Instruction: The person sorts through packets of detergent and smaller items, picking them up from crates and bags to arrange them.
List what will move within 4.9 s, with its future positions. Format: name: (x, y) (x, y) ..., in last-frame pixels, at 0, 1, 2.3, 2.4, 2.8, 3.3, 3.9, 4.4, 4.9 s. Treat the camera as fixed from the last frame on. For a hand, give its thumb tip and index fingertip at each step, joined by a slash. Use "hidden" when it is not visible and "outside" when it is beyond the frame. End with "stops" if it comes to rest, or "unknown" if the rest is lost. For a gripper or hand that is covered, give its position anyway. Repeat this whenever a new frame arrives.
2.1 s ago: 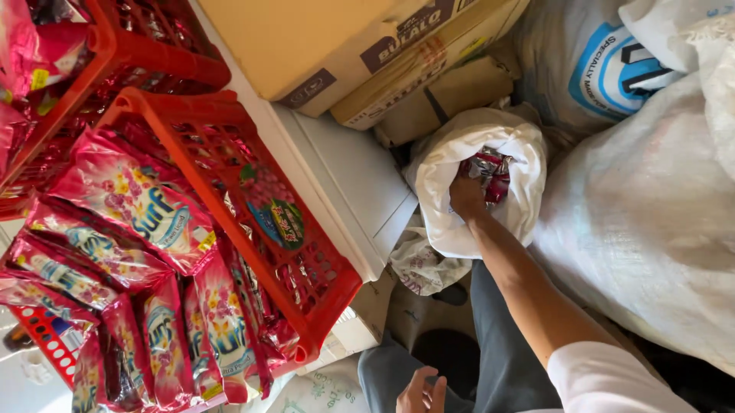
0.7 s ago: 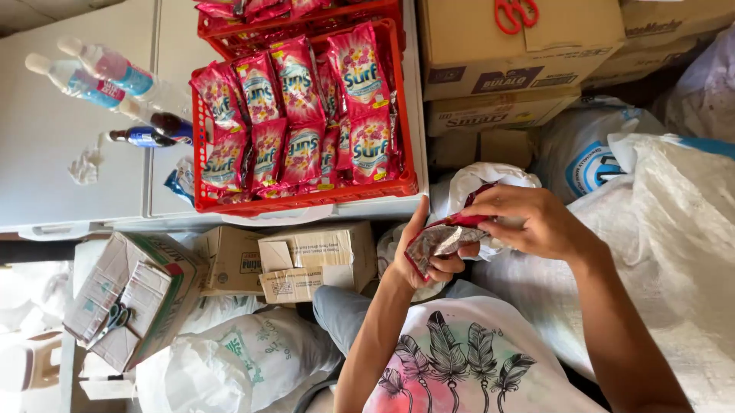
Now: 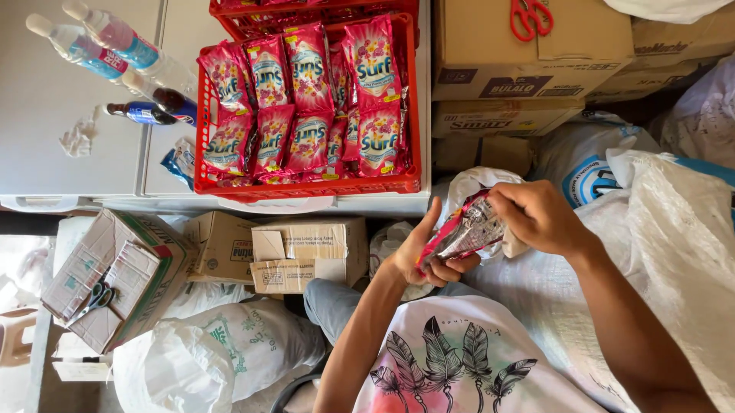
pink Surf detergent packet: (462, 231) (458, 219) (412, 225) (412, 226) (421, 216) (430, 211) (418, 235) (454, 206) (421, 223)
off-white wiping cloth: (512, 240) (502, 225) (423, 210) (409, 222) (383, 245) (407, 223) (457, 168) (459, 183) (461, 196)
left hand: (429, 191)/(471, 251) (420, 203)/(425, 217) (375, 195)/(433, 173) (370, 200)/(428, 176) (369, 195)/(428, 174) (374, 213)/(415, 209) (379, 211)/(433, 196) (433, 224)/(446, 169) (425, 210)/(436, 192)
right hand: (489, 200)/(507, 229) (496, 177)/(489, 185) (400, 309)/(402, 227) (403, 319)/(392, 240) (397, 348)/(367, 261) (395, 326)/(386, 241) (414, 250)/(431, 184) (453, 221)/(446, 196) (444, 200)/(443, 192)

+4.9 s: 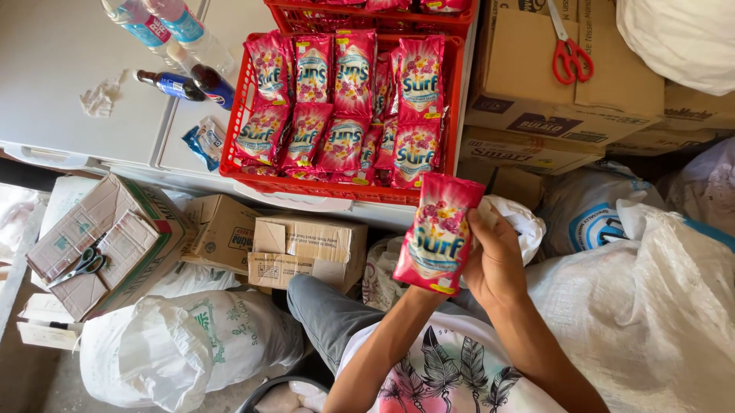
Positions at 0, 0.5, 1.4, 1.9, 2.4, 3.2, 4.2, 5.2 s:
pink Surf detergent packet: (439, 234) (419, 223) (420, 243) (417, 241) (415, 244) (425, 224) (372, 253) (333, 63)
off-white wiping cloth: (487, 213) (522, 200) (442, 181) (453, 207) (452, 212) (392, 274) (400, 284) (362, 79)
left hand: (442, 222)/(455, 207) (432, 241)/(444, 225) (390, 249)/(403, 236) (387, 255)/(400, 241) (384, 266)/(398, 253) (381, 268)/(396, 255) (358, 253)/(374, 232) (338, 99)/(315, 75)
right hand: (470, 215)/(469, 207) (528, 207)/(530, 194) (419, 250)/(428, 189) (470, 206)/(477, 197) (468, 229)/(472, 186) (381, 326)/(388, 251) (399, 249)/(388, 257) (346, 69)/(362, 70)

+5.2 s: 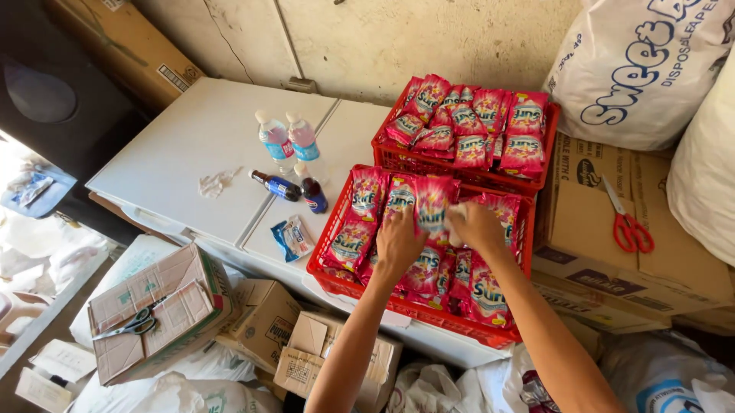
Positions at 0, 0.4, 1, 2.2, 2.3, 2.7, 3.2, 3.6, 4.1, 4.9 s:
pink Surf detergent packet: (433, 209) (438, 222) (450, 224) stops
long strip of pink Surf sachets: hidden hidden hidden (505, 382) (515, 386) (575, 407) (588, 379) (715, 377) (697, 346) (520, 327)
off-white wiping cloth: (455, 226) (501, 318) outside hidden hidden outside outside outside outside (603, 389)
left hand: (426, 234)/(410, 211) (419, 253)/(435, 223) (489, 393)/(491, 387) outside outside outside/(526, 405) (607, 384)/(596, 383) outside outside (514, 241)/(541, 232)
right hand: (445, 216)/(454, 218) (487, 310)/(485, 299) outside (496, 398)/(492, 392) (507, 400)/(507, 403) outside outside outside outside (604, 387)/(603, 364)

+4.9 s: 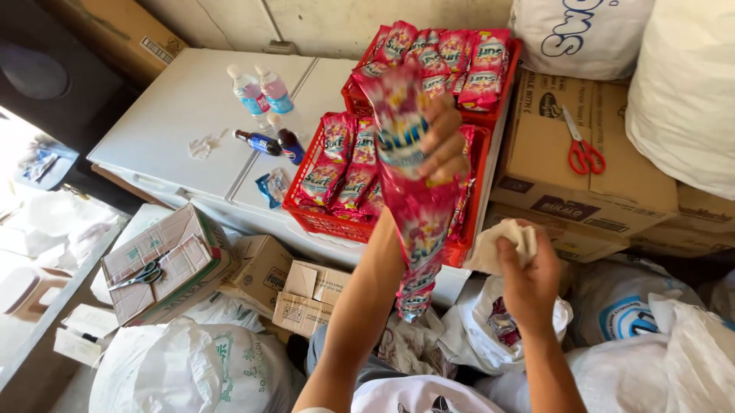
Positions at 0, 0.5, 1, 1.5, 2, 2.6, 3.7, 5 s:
long strip of pink Surf sachets: (416, 189) (447, 192) (482, 238) (411, 220) (419, 208) (423, 249) (434, 229) (473, 254)
off-white wiping cloth: (503, 245) (433, 213) (432, 230) (430, 248) (421, 219) (431, 198) (453, 263) (507, 268)
left hand: (401, 115)/(424, 106) (434, 203)/(463, 198) (452, 290)/(481, 202) (380, 228)/(412, 174) (395, 215)/(438, 199) (412, 220)/(456, 197) (400, 204)/(443, 181) (422, 191)/(464, 189)
right hand: (502, 243)/(505, 227) (419, 239)/(426, 207) (438, 296)/(434, 252) (403, 345)/(403, 257) (382, 320)/(388, 232) (393, 297)/(411, 218) (406, 337)/(423, 277) (492, 252)/(498, 249)

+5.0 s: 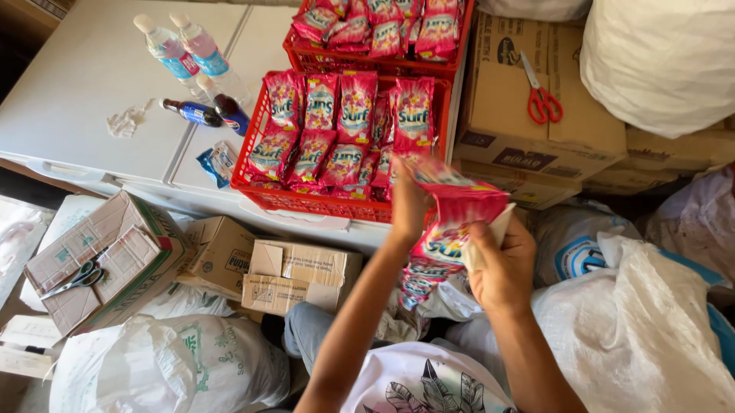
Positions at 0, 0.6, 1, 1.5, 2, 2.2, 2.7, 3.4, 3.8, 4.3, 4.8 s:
long strip of pink Surf sachets: (450, 224) (464, 236) (461, 232) (414, 226) (384, 203) (373, 198) (359, 206) (365, 211) (370, 214) (377, 217) (367, 206)
off-white wiping cloth: (489, 239) (499, 224) (494, 224) (532, 255) (405, 230) (411, 204) (395, 216) (397, 225) (407, 221) (416, 216) (403, 212)
left hand: (391, 160)/(435, 153) (389, 205)/(421, 197) (448, 233)/(443, 194) (369, 215)/(393, 186) (348, 248)/(382, 202) (349, 260)/(406, 204) (393, 256)/(408, 257) (380, 243)/(393, 227) (382, 245)/(368, 226) (365, 236)/(389, 208) (355, 229)/(383, 205)
right hand: (472, 224)/(478, 219) (483, 210)/(489, 207) (479, 209)/(486, 204) (525, 281)/(531, 257) (380, 327)/(391, 238) (391, 299)/(385, 210) (396, 320)/(376, 222) (411, 254)/(379, 228) (408, 252)/(389, 224) (417, 249)/(392, 222) (425, 272)/(394, 207)

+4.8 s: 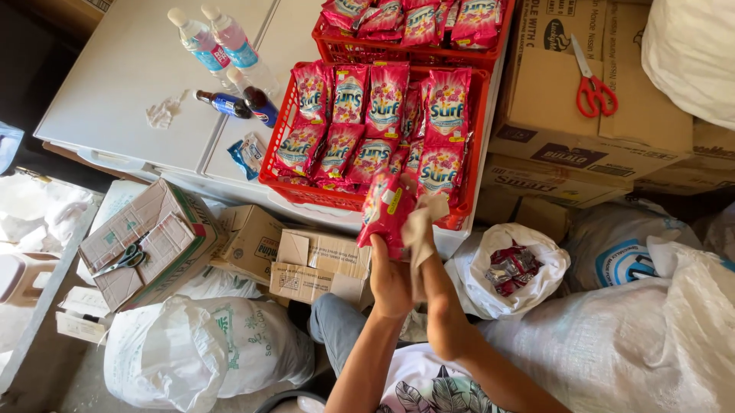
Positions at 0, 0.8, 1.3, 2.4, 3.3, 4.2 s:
long strip of pink Surf sachets: (388, 213) (401, 207) (397, 219) (412, 249) (411, 247) (366, 225)
off-white wiping cloth: (424, 227) (473, 223) (518, 221) (443, 249) (437, 235) (421, 216)
left hand: (375, 237)/(405, 213) (327, 209)/(370, 171) (324, 199)/(381, 136) (393, 261)/(425, 175) (392, 266)/(429, 177) (377, 249)/(381, 232)
right hand: (444, 296)/(416, 219) (449, 236)/(450, 227) (528, 232)/(516, 229) (449, 313)/(425, 245) (426, 313)/(406, 259) (428, 261)/(420, 248)

